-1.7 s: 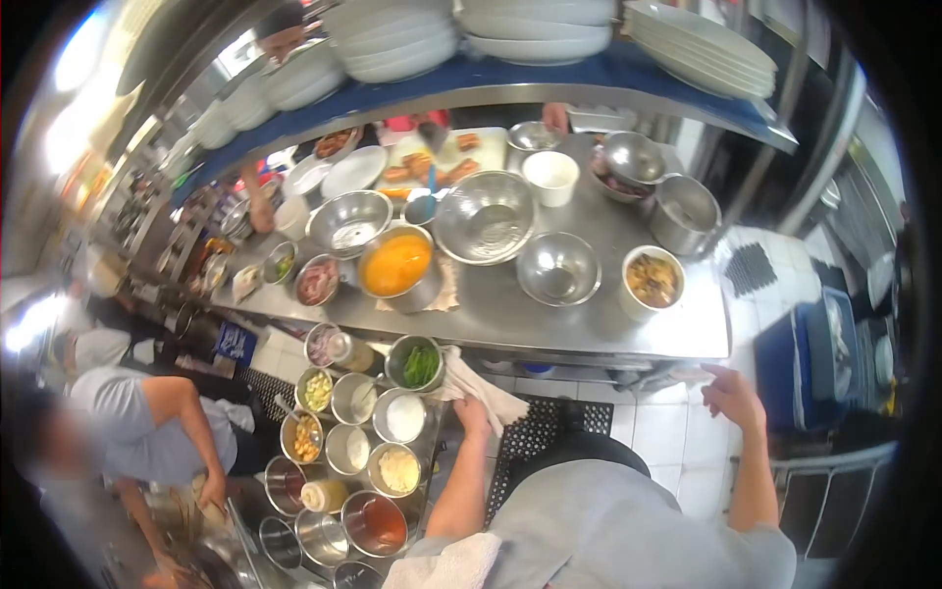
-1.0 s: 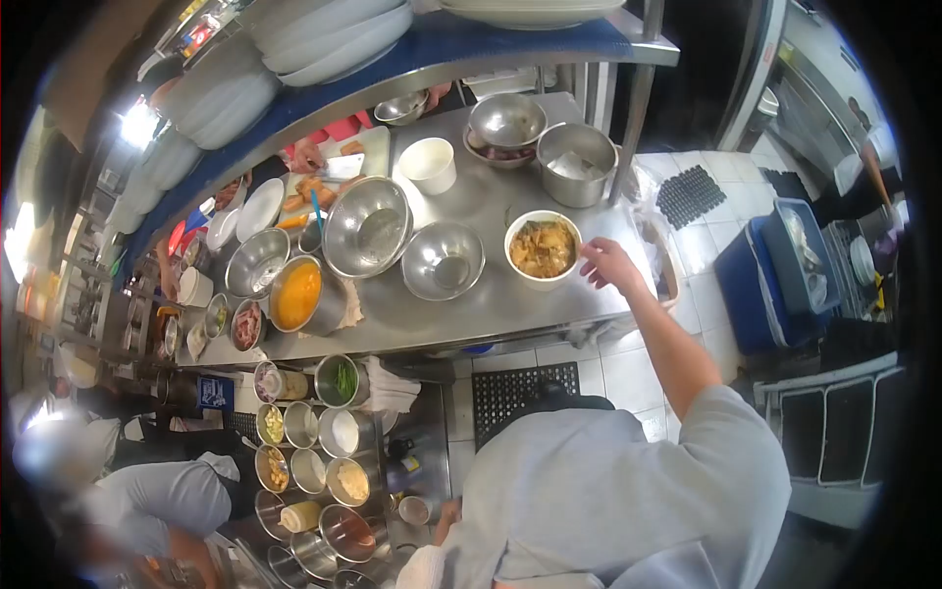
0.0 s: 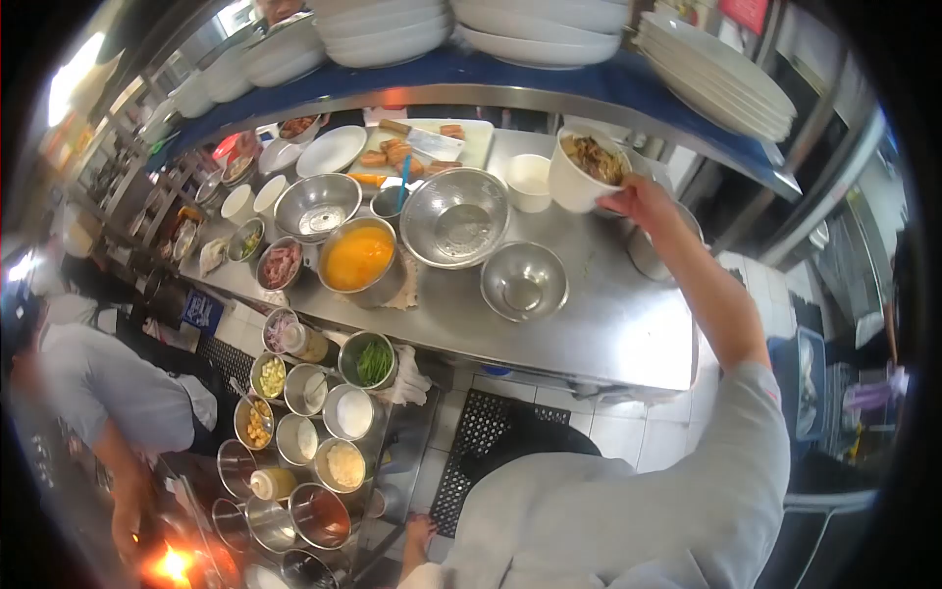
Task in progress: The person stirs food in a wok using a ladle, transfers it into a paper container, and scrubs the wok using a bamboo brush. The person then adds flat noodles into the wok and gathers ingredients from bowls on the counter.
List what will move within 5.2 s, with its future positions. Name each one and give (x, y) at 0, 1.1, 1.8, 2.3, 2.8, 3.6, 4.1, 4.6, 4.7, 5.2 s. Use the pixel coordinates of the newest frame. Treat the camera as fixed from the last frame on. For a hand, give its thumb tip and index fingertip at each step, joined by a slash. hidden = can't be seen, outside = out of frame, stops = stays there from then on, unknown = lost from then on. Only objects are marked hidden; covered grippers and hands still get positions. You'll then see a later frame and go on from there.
white paper container of stir-fried food: (587, 168) (544, 141) (544, 141) (544, 141) (544, 141) (544, 141) hidden hidden hidden hidden
left hand: (425, 515)/(429, 515) (452, 541)/(452, 541) (473, 530)/(475, 528) outside outside outside outside outside outside unknown
right hand: (623, 178)/(620, 184) (587, 225)/(586, 231) (469, 415)/(464, 403) (414, 394)/(416, 398) (490, 411)/(494, 413) (497, 410)/(503, 413) (511, 421)/(519, 420) (469, 552)/(455, 553) outside outside

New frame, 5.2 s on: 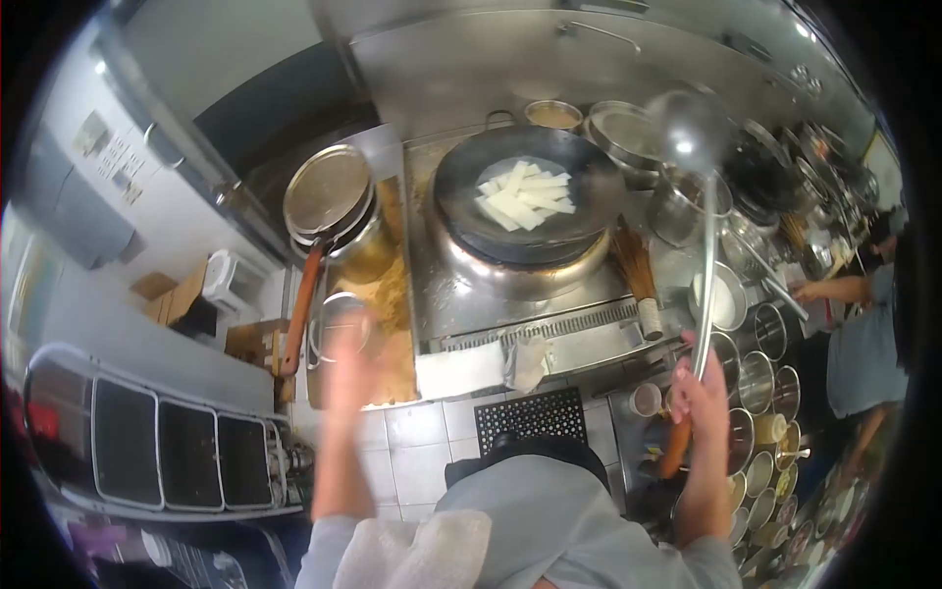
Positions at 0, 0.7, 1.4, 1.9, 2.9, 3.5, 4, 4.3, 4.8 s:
metal ladle with wooden handle: (708, 258) (604, 188) (573, 187) (604, 214) stops
mesh strainer with wooden handle: (325, 193) (339, 178) (441, 299) hidden hidden hidden (444, 266) stops
left hand: (393, 344)/(380, 322) (320, 337)/(311, 344) (466, 487)/(459, 481) (479, 405)/(473, 390) (566, 509)/(569, 495) (535, 448)/(532, 439) (510, 442)/(509, 438) stops
right hand: (682, 371)/(686, 337) (607, 230)/(609, 227) (597, 230)/(596, 223) (653, 439)/(659, 426) outside outside stops

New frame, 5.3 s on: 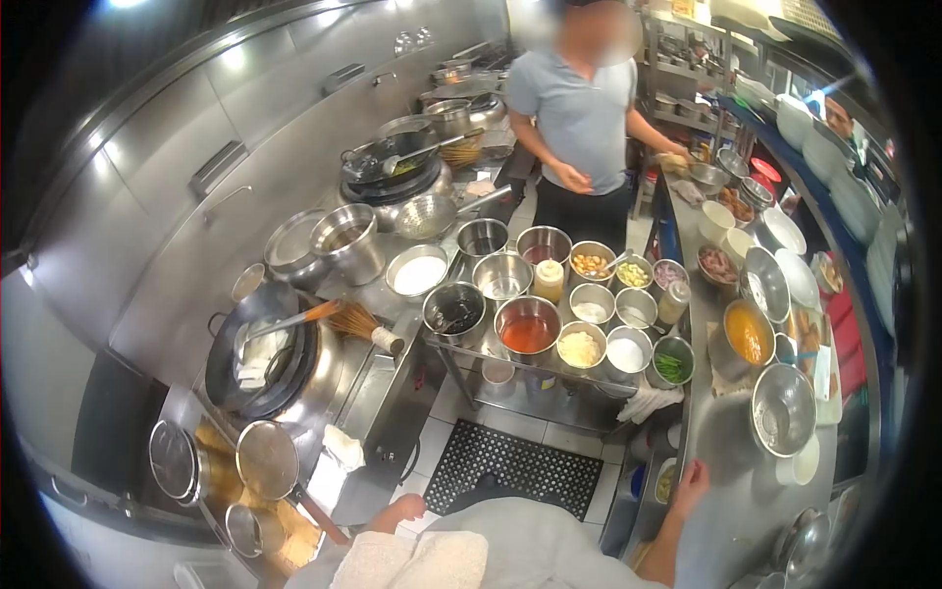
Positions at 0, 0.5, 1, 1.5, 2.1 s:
left hand: (427, 502)/(426, 500) (441, 511)/(440, 509) (449, 503)/(448, 501) (450, 477)/(449, 476) (448, 479)/(448, 478)

